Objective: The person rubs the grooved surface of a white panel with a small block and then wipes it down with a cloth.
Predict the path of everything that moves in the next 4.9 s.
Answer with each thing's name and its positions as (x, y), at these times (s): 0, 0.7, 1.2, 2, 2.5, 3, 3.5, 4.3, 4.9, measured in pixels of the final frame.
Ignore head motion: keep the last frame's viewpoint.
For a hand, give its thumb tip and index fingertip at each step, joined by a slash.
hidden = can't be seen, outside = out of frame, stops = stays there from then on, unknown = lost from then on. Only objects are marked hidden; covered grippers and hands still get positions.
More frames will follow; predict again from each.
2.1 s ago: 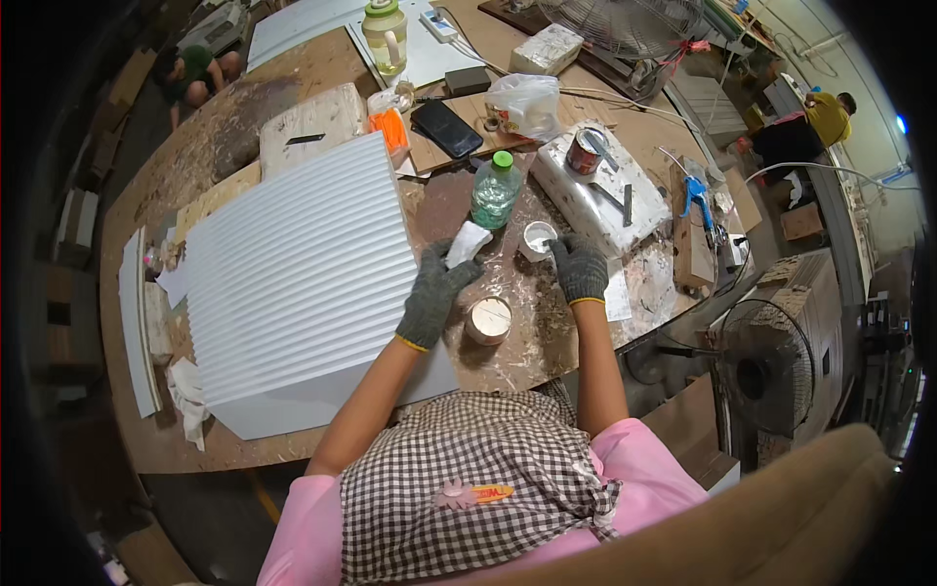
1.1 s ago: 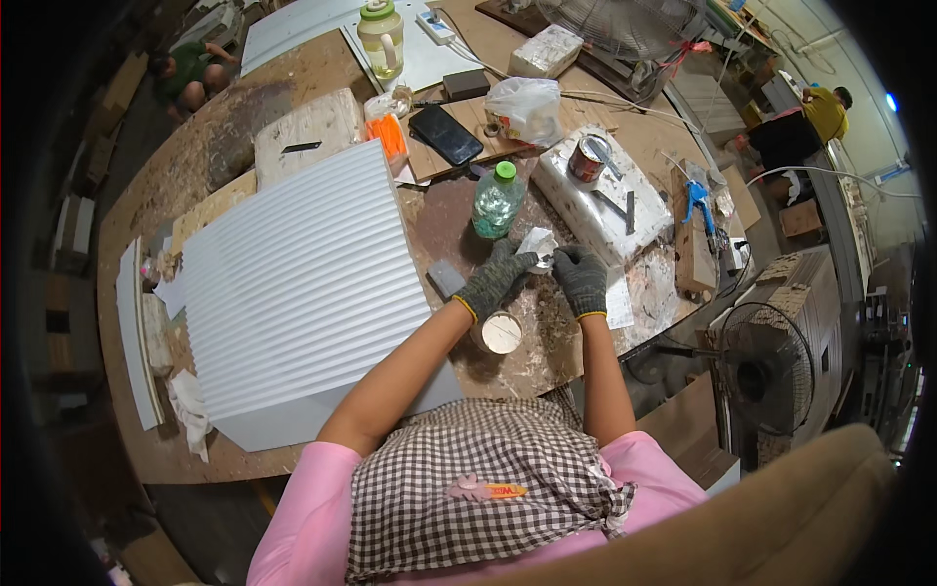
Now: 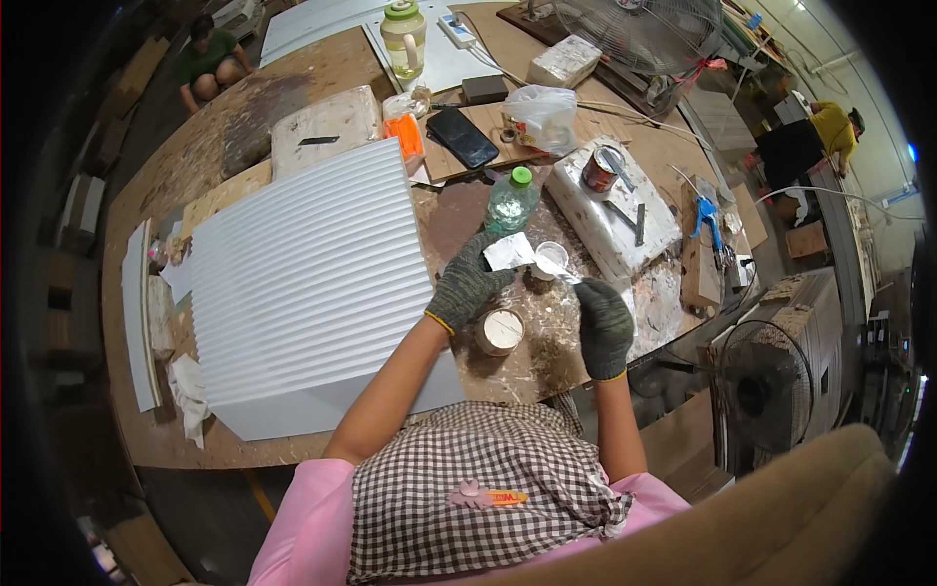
small white-faced rubbing block: (508, 252) (511, 264) (513, 246) (538, 243) (545, 244) (521, 248) (503, 246) (510, 265) (467, 274)
small paste-covered spatula: (561, 272) (544, 261) hidden hidden (559, 264) (576, 263) (567, 275) (547, 244) (559, 258)
left hand: (515, 274)/(506, 236) (515, 287)/(503, 235) (517, 263)/(516, 245) (539, 263)/(538, 252) (542, 258)/(539, 242) (532, 264)/(513, 230) (510, 267)/(494, 233) (513, 289)/(502, 242) (470, 298)/(455, 259)
right hand: (588, 298)/(581, 285) (572, 273)/(573, 268) (558, 262)/(556, 259) (561, 262)/(561, 256) (566, 259)/(570, 257) (602, 267)/(599, 264) (583, 298)/(581, 288) (578, 261)/(575, 261) (568, 256)/(571, 250)

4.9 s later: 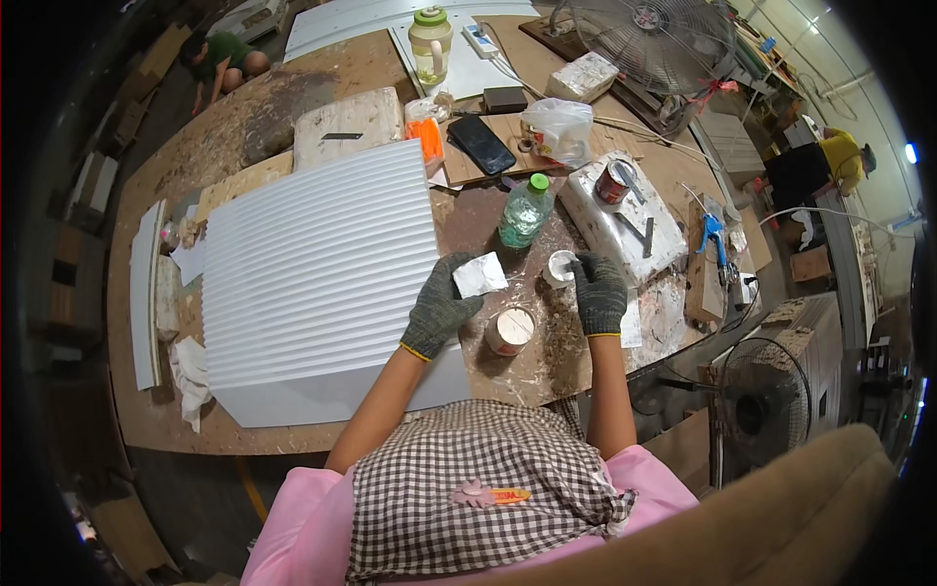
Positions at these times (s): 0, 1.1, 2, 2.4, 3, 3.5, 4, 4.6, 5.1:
small white-faced rubbing block: (479, 275) (476, 293) (626, 317) (616, 305) (554, 314) (259, 243) (304, 215) (367, 194) (411, 180)
red and white paper cup: (511, 331) (561, 268) stops
left hand: (480, 298)/(468, 260) (481, 318)/(460, 278) (477, 399)/(473, 363) (415, 411)/(413, 384) (240, 375)/(225, 359) (252, 355)/(238, 333) (248, 362)/(237, 340) stops
right hand: (576, 263)/(579, 257) (579, 267)/(601, 235) (615, 323)/(630, 310) (617, 318)/(628, 298) (573, 325)/(551, 302) (258, 253)/(256, 240) (298, 219)/(301, 213) (360, 196)/(362, 191) (412, 189)/(408, 172)

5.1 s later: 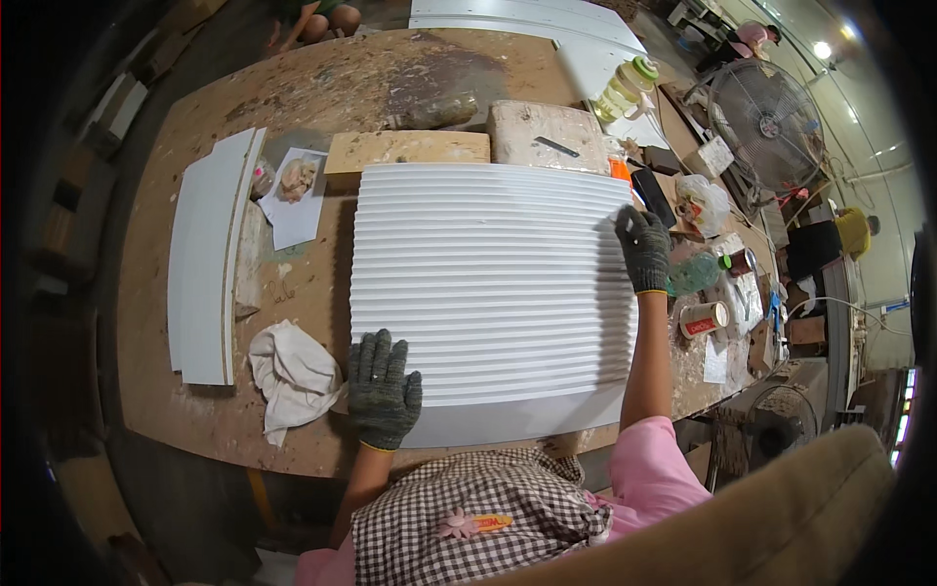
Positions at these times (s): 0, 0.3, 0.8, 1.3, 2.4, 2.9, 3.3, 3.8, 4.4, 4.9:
small white-faced rubbing block: (627, 218) (520, 214) (468, 208) (522, 202) (606, 227) (645, 217) (512, 195) (568, 200) (440, 178) (524, 176)
right hand: (624, 227)/(626, 210) (531, 230)/(523, 201) (480, 219)/(468, 200) (510, 207)/(519, 188) (604, 229)/(609, 220) (631, 215)/(636, 213) (508, 200)/(514, 192) (552, 199)/(557, 201) (441, 185)/(444, 179) (520, 173)/(525, 170)

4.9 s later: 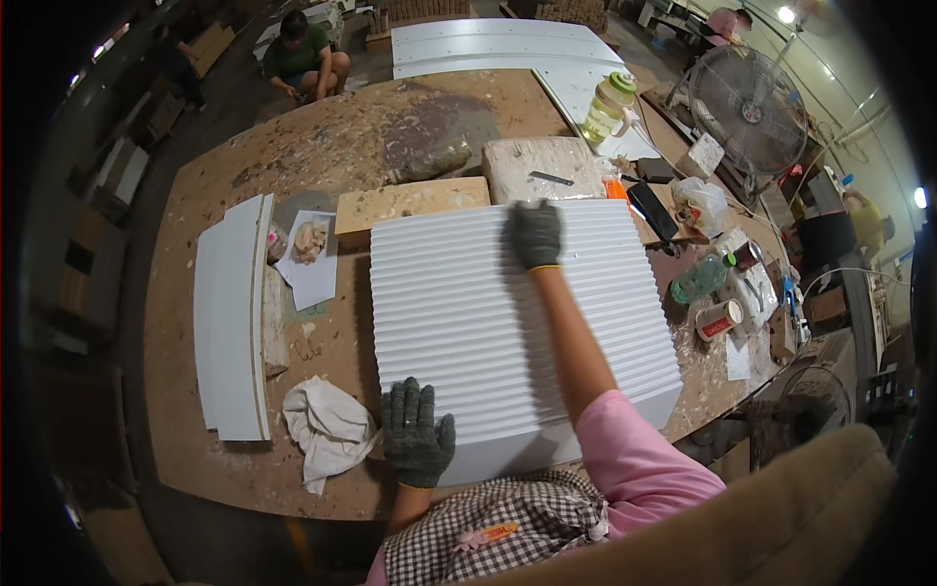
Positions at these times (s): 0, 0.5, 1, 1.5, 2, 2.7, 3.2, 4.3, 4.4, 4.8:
small white-faced rubbing block: (518, 214) (591, 211) (578, 241) (598, 227) (694, 473) (578, 272) (617, 251) (642, 229) (637, 219) (429, 245)
left hand: (446, 416)/(427, 392) (439, 417)/(423, 391) (438, 415)/(422, 391) (442, 414)/(429, 389) (443, 403)/(431, 379) (428, 408)/(418, 386) stops
right hand: (514, 212)/(519, 209) (583, 216)/(585, 209) (589, 253)/(577, 230) (599, 240)/(607, 220) (716, 458)/(722, 459) (580, 273)/(584, 263) (610, 252)/(613, 244) (629, 227)/(634, 221) (634, 224)/(640, 219) (425, 250)/(430, 244)

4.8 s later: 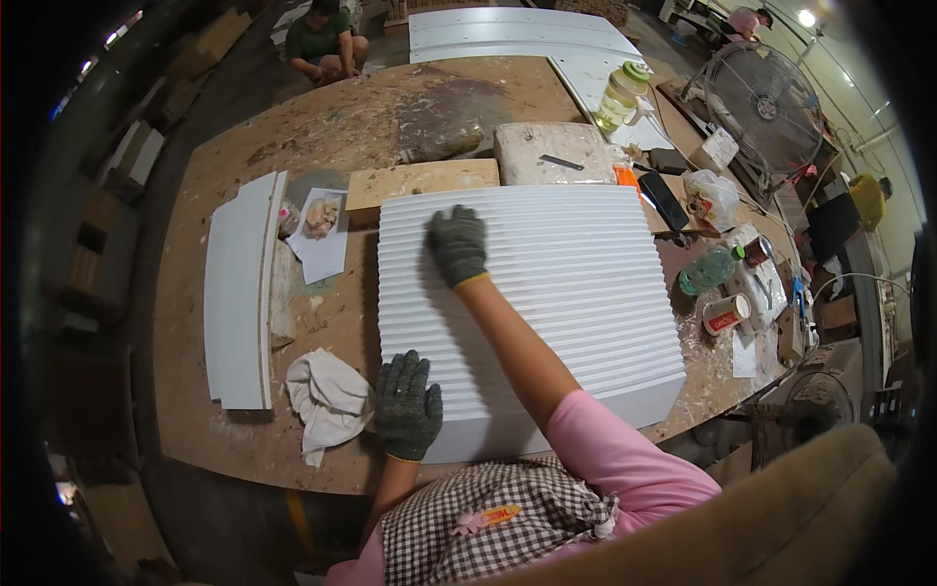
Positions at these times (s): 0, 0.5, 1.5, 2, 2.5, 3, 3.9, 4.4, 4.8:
small white-faced rubbing block: (438, 224) (533, 224) (458, 198) (628, 202) (607, 223) (529, 192) (642, 200) stops
left hand: (430, 388)/(423, 365) (407, 387)/(382, 363) (402, 391)/(380, 367) (397, 391)/(375, 367) stops
right hand: (434, 230)/(439, 223) (511, 223)/(523, 221) (459, 203)/(463, 201) (623, 200)/(629, 192) (610, 238)/(603, 223) (529, 198)/(531, 195) (622, 194)/(633, 197) (631, 206)/(636, 201) (629, 203)/(633, 198)

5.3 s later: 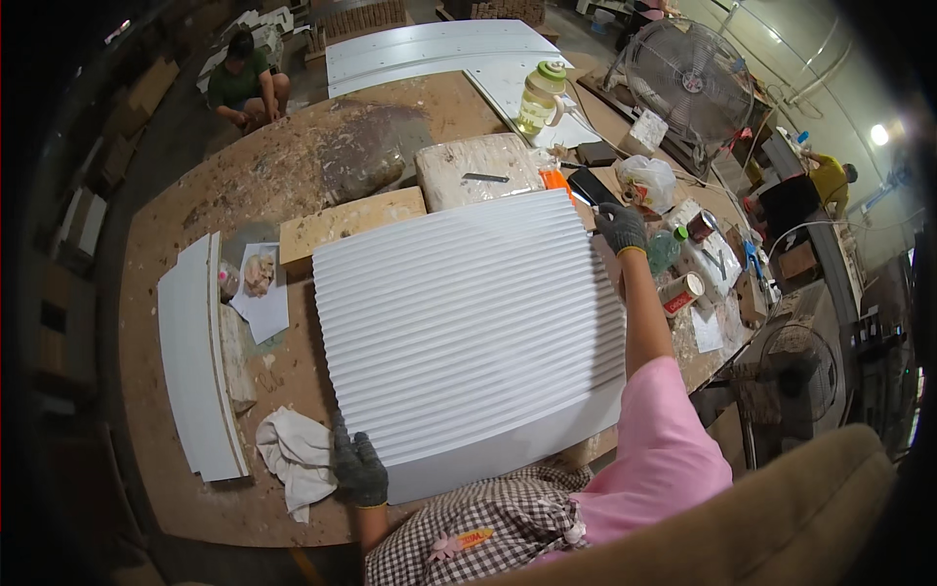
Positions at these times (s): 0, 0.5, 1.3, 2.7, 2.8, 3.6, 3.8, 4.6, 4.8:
small white-faced rubbing block: (599, 212) (561, 226) (339, 258) (294, 316) (318, 317) (587, 247) (613, 235) (592, 231) (495, 253)
right hand: (592, 217)/(598, 207) (567, 227)/(570, 214) (349, 262)/(351, 258) (304, 325)/(300, 320) (329, 321)/(325, 314) (575, 245)/(578, 235) (604, 234)/(609, 223) (582, 230)/(584, 220) (503, 263)/(490, 247)

